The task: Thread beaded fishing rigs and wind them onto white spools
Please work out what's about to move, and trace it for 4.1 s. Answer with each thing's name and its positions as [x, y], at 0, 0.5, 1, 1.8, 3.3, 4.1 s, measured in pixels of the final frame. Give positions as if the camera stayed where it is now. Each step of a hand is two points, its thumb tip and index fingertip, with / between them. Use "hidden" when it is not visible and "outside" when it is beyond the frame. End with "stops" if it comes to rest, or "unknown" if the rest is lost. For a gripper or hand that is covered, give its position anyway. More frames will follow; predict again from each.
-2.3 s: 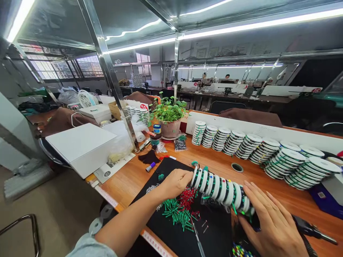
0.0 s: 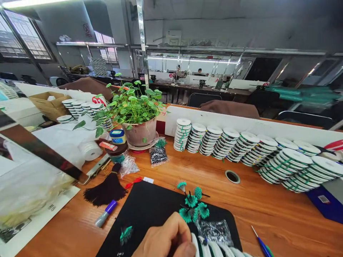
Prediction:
stack of white spools: [220, 251] outside outside outside outside outside
small dark round nut: hidden [174, 224] [161, 240] outside hidden hidden
left hand: [195, 243]/[180, 256] [172, 217]/[172, 235] [160, 206]/[159, 197] outside outside unknown

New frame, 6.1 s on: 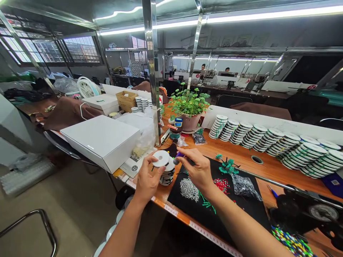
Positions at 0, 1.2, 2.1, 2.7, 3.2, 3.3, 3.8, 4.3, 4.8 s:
stack of white spools: [165, 168] [167, 168] [159, 163] [166, 166] [160, 166] stops
purple glue stick: [178, 157] [185, 158] [172, 167] [185, 165] [178, 167] [180, 165] [181, 169] [183, 165] [178, 174]
left hand: [163, 165]/[156, 162] [168, 173]/[163, 158] [160, 167]/[147, 152] [169, 175]/[158, 155] [162, 171]/[151, 155] [164, 172]/[153, 155] [167, 176]/[156, 156] [167, 176]/[153, 154] [167, 175]/[160, 165]
right hand: [178, 157]/[175, 149] [186, 158]/[185, 150] [173, 167]/[170, 162] [185, 165]/[182, 159] [176, 166]/[175, 161] [179, 164]/[178, 159] [179, 170]/[177, 165] [182, 164]/[182, 160] [176, 173]/[175, 168]

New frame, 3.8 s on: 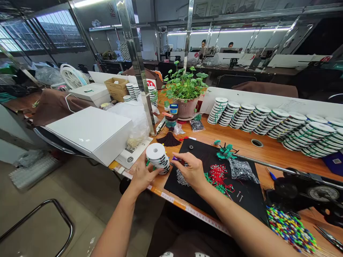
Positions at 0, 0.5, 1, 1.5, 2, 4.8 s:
left hand: [161, 166]/[149, 148] [161, 167]/[145, 146] [161, 166]/[154, 156] [162, 168]/[156, 159] [160, 166]/[155, 158] [321, 164]/[314, 142]

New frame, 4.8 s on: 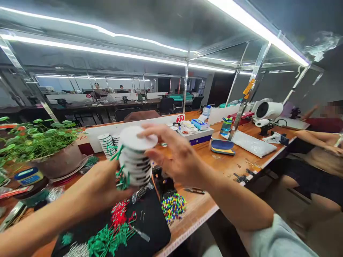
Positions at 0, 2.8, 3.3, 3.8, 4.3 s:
stack of white spools: [136, 156] [163, 136] stops
teal glasses case: [222, 146] [221, 145] [229, 145] [250, 147] [254, 150]
blue-handled pliers: [164, 231] [164, 231] [164, 231] [164, 231] [218, 176]
red lighter: hidden [202, 172] [202, 172] [202, 172] [198, 179]
right hand: [147, 152]/[139, 138] [222, 150]/[224, 144] [232, 149]/[235, 142] [250, 152]/[256, 147] [235, 158]/[233, 153]

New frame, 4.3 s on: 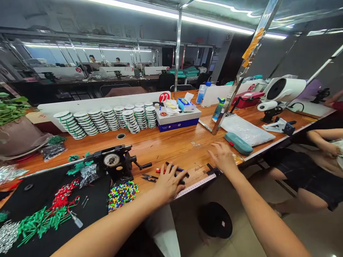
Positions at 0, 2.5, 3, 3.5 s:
blue-handled pliers: [177, 172] [155, 185] stops
red lighter: [160, 171] [147, 186] stops
black thread snips: [150, 178] [133, 181] stops
right hand: [209, 150]/[209, 145] [189, 159]/[183, 158] [156, 149]/[150, 148] [158, 149]/[153, 147]

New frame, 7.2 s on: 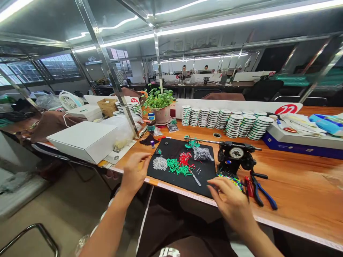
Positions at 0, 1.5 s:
pile of green plastic sleeves: [178, 168] [185, 169]
left hand: [146, 159]/[148, 157] [186, 162]/[187, 160]
right hand: [210, 187]/[209, 182] [205, 172]/[204, 174]

